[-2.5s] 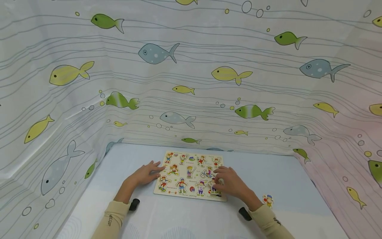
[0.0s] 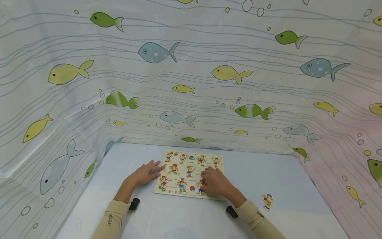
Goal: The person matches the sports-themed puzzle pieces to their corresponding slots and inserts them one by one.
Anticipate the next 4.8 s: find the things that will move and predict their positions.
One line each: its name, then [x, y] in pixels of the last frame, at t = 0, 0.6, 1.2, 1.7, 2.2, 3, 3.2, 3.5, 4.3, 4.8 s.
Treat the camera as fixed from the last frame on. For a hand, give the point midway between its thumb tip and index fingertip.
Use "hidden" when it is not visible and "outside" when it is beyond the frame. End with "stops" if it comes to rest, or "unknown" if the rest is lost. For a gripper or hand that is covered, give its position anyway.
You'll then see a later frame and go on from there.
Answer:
right hand: [199, 188] [206, 186] [214, 187] [221, 187] [232, 189] [245, 191] [249, 191] [254, 193] [264, 198] [267, 203]

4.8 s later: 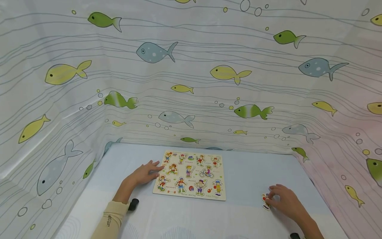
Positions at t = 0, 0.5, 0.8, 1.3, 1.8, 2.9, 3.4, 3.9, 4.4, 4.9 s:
puzzle piece of blue-capped child with red paddle: [266, 201] [266, 201] [266, 201] [266, 199] [262, 196] [249, 190] [243, 188] [234, 188] [226, 187] [219, 188]
right hand: [266, 203] [266, 203] [266, 203] [266, 202] [262, 197] [248, 192] [241, 190] unknown

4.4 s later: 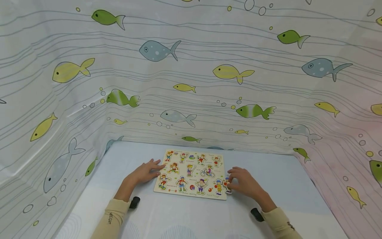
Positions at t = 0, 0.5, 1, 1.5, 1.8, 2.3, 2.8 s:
puzzle piece of blue-capped child with red paddle: [227, 186] [220, 187] stops
right hand: [225, 187] [220, 187] [217, 187] [216, 189] [216, 189] [216, 189] [224, 180]

